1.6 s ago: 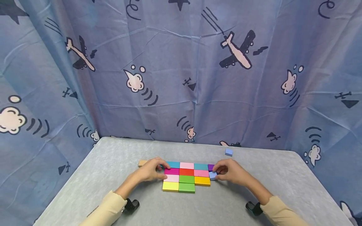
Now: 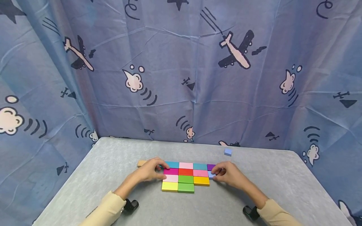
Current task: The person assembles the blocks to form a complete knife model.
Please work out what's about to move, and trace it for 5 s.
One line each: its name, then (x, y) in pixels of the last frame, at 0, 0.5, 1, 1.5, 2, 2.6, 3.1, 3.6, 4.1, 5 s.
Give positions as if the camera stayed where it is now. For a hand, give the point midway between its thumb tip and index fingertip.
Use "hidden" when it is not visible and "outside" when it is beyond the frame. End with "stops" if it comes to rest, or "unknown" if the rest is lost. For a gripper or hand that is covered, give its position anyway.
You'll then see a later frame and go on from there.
small light blue cube: (228, 152) (228, 152) (228, 152) (228, 152) (228, 152) (229, 152) (231, 157) (227, 164) (218, 175) (201, 187)
right hand: (218, 176) (218, 176) (221, 171) (236, 155) (233, 151) (235, 153) (237, 157) (232, 165) (225, 175) (207, 187)

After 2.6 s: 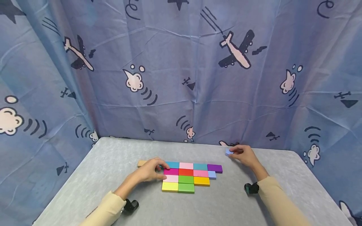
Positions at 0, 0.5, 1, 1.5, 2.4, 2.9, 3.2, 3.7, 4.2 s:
small light blue cube: (229, 152) (231, 158) (227, 164) (219, 175) (201, 187) stops
right hand: (235, 153) (237, 157) (233, 165) (225, 176) (207, 187) (204, 189) (205, 189) (208, 189) (207, 191)

